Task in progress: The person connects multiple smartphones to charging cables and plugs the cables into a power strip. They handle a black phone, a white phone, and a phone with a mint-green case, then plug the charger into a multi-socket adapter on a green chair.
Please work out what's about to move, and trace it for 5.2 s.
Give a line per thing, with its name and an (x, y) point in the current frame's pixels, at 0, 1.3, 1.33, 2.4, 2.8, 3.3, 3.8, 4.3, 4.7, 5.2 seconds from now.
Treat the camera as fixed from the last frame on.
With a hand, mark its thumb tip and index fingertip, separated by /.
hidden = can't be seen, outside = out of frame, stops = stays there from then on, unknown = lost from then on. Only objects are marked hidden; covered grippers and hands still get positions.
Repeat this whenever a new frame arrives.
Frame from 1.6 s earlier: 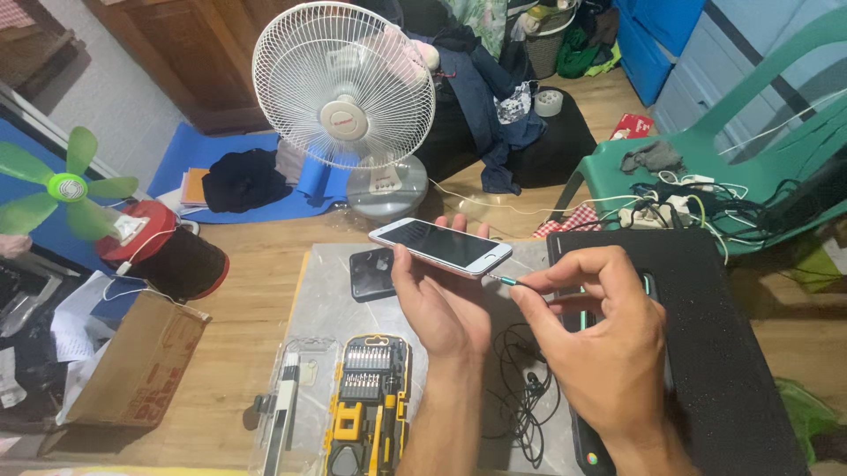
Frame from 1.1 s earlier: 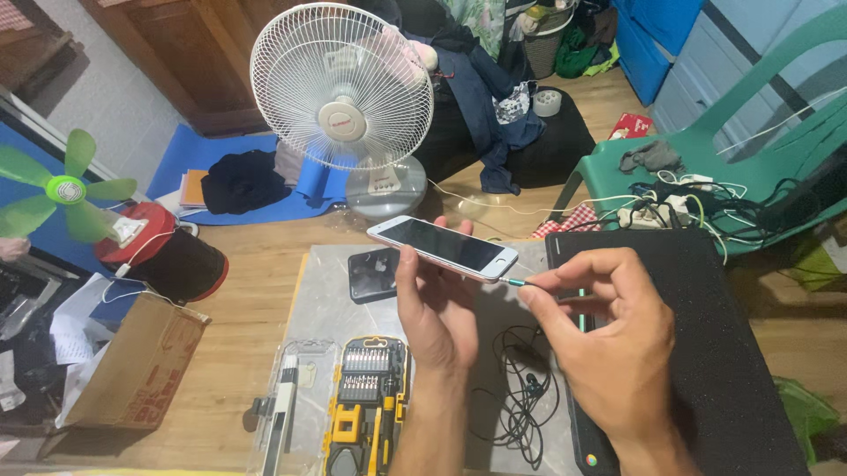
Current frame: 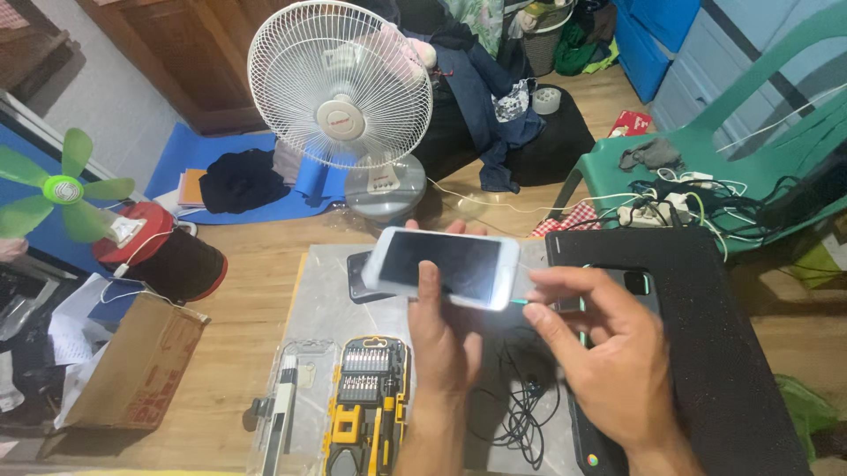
white smartphone: (441, 267) (429, 272) (431, 273) (415, 284) (415, 283) (405, 287) (392, 286) (402, 287) (402, 286) (412, 286)
black wired earphones with teal plug: (521, 401) (519, 411) (519, 411) (509, 415) (508, 419) (510, 418) (517, 402) (516, 410) stops
left hand: (423, 269)/(415, 224) (396, 283)/(465, 245) (394, 284)/(463, 245) (390, 287)/(438, 253) (388, 294)/(443, 258) (377, 297)/(441, 265) (361, 296)/(406, 256) (360, 295)/(405, 253) (366, 291)/(434, 253) (372, 292)/(417, 252)
right hand: (530, 314)/(534, 277) (503, 340)/(509, 321) (503, 340)/(507, 322) (493, 353)/(492, 335) (489, 339)/(480, 355) (485, 342)/(481, 352) (501, 328)/(503, 335) (499, 338)/(499, 328) (496, 336)/(494, 314) (497, 328)/(499, 308)

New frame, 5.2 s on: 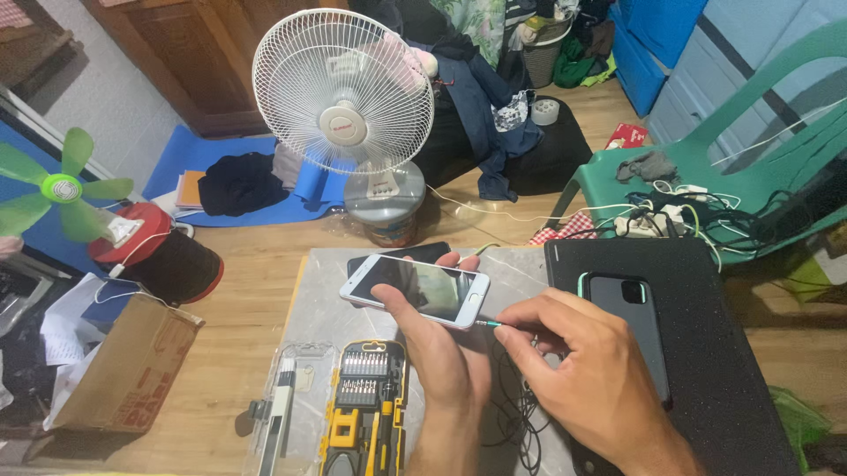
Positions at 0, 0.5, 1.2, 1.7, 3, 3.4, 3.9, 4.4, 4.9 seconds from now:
white smartphone: (414, 290) (415, 292) (416, 292) (411, 295) (374, 286) (386, 278) (438, 290) (495, 291) (589, 301)
black wired earphones with teal plug: (516, 418) (515, 422) (515, 421) (510, 421) (507, 409) (512, 404) (520, 416) (548, 424) (548, 424)
left hand: (376, 296)/(420, 257) (380, 301)/(413, 256) (385, 309)/(425, 260) (384, 308)/(437, 266) (345, 296)/(404, 263) (357, 269)/(407, 248) (416, 272)/(460, 265) (480, 274)/(489, 263) (557, 285)/(569, 291)
right hand: (500, 332)/(501, 313) (499, 339)/(504, 325) (500, 343)/(508, 337) (495, 352)/(495, 331) (511, 342)/(506, 347) (510, 337)/(520, 330) (499, 355)/(516, 330) (555, 318)/(548, 293) (620, 319)/(615, 280)

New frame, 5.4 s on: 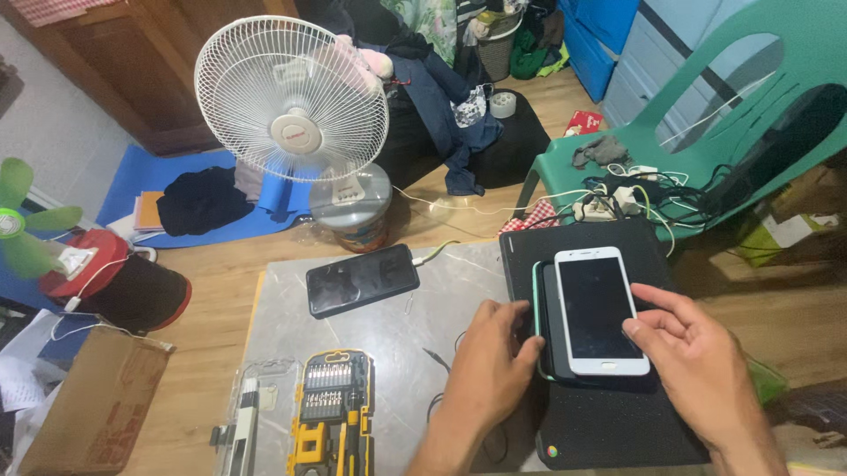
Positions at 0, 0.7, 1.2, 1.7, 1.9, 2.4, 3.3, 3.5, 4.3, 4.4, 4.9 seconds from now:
white smartphone: (600, 311) (588, 312) (559, 305) (529, 306) (536, 309) (559, 315) (513, 316) stops
dark grey phone case: (556, 324) (556, 324) (521, 309) (501, 314) (506, 315) (527, 324) hidden hidden hidden hidden hidden
left hand: (537, 340)/(524, 307) (544, 347)/(533, 321) (525, 334)/(509, 312) (509, 334)/(502, 301) (515, 335)/(511, 309) (543, 338)/(532, 315) (412, 301)/(399, 249) (406, 300)/(385, 242) (407, 300)/(390, 243) (404, 302)/(390, 243) (414, 317)/(385, 241)
right hand: (632, 328)/(634, 292) (622, 328)/(622, 296) (594, 320)/(595, 288) (567, 316)/(573, 287) (573, 318)/(577, 291) (595, 326)/(603, 296) (437, 280)/(438, 250) (419, 272)/(417, 250) (412, 270)/(414, 256) stops

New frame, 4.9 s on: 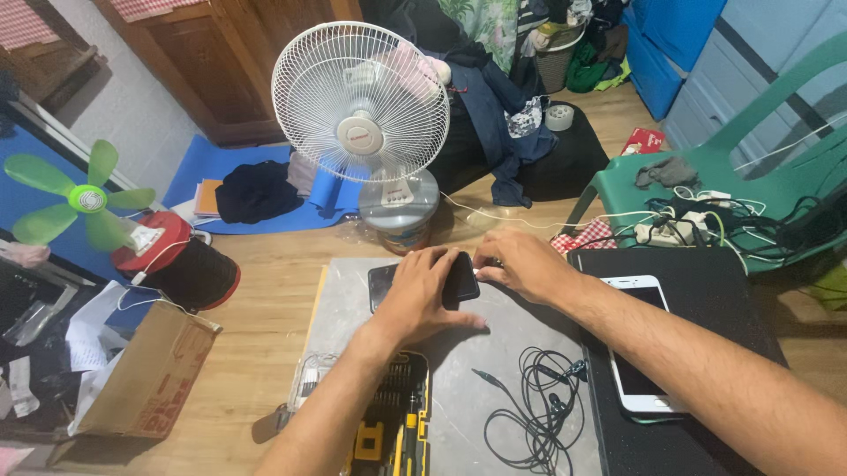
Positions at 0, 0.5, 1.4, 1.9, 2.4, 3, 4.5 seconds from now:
left hand: (479, 328)/(453, 249) (467, 310)/(455, 253) (471, 306)/(464, 248) (471, 308)/(459, 254) (472, 305)/(458, 243) (471, 302)/(457, 242) (477, 310)/(463, 254)
right hand: (478, 279)/(481, 265) (479, 281)/(481, 270) (490, 277)/(496, 263) (494, 269)/(496, 258) (495, 265)/(496, 254) (490, 271)/(489, 260) (488, 273)/(485, 257)

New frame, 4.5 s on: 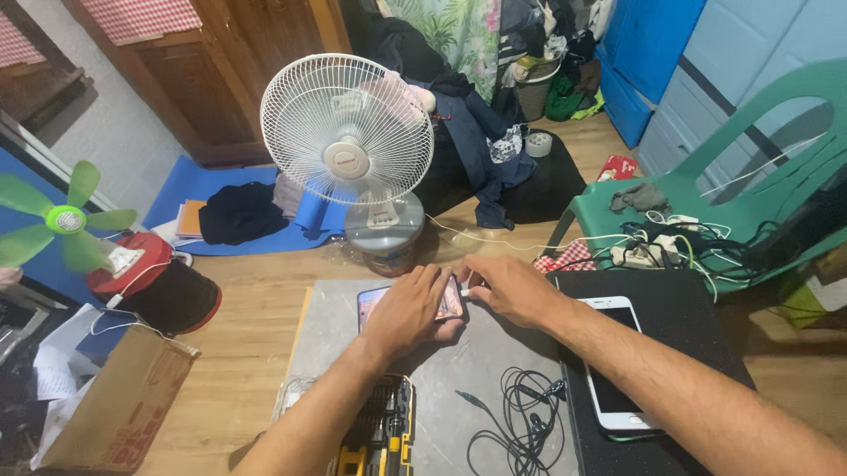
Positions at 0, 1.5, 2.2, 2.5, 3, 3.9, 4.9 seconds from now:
white smartphone: (617, 366) (617, 366) (617, 366) (617, 366) (617, 366) (617, 366) (600, 363)
dark grey phone case: hidden hidden hidden hidden hidden (600, 368) (569, 374)
left hand: (459, 328)/(445, 274) (438, 332)/(412, 277) (438, 336)/(414, 272) (439, 336)/(414, 277) (438, 331)/(414, 279) (585, 431)/(544, 366) (579, 380)/(569, 364)
right hand: (469, 293)/(466, 276) (469, 385)/(472, 340) (473, 387)/(477, 341) (466, 388)/(473, 339) (480, 397)/(480, 344) (656, 409)/(701, 347) (675, 404)/(686, 354)

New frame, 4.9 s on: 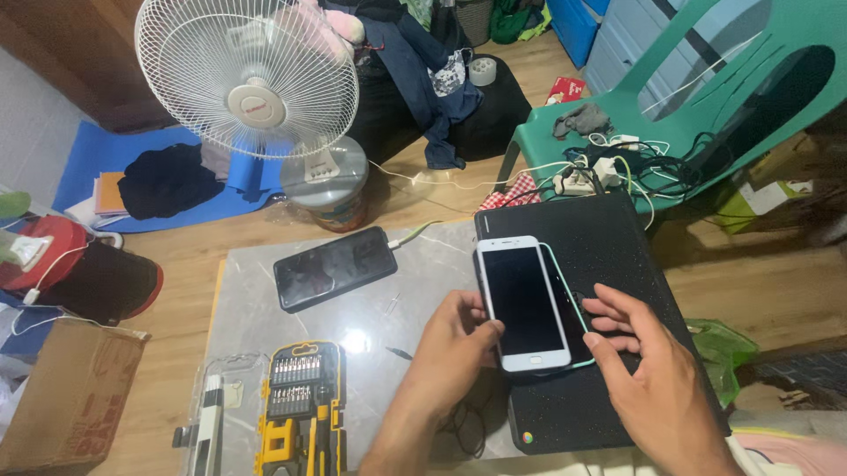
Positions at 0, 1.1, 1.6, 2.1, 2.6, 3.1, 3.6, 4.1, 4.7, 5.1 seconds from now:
white smartphone: (523, 303) (443, 291) (436, 306) (423, 315) (417, 315) stops
dark grey phone case: (490, 317) (458, 363) (442, 375) (431, 378) hidden hidden hidden hidden hidden hidden
phone with mint-green case: (562, 304) (543, 302) (552, 303) (551, 307) (547, 303) (544, 306) (524, 299) (514, 305) stops
left hand: (499, 322)/(492, 307) (422, 316)/(418, 298) (410, 327)/(408, 308) (396, 334)/(389, 311) (393, 327)/(367, 300) (518, 307)/(510, 288) (497, 304)/(485, 275) (485, 309)/(477, 278) stops
right hand: (587, 335)/(600, 285) (529, 350)/(591, 264) (542, 349)/(608, 261) (538, 353)/(602, 264) (538, 345)/(614, 258) (536, 347)/(608, 255) (503, 356)/(577, 256) (548, 327)/(552, 279) (544, 325)/(556, 273) (543, 330)/(551, 278)

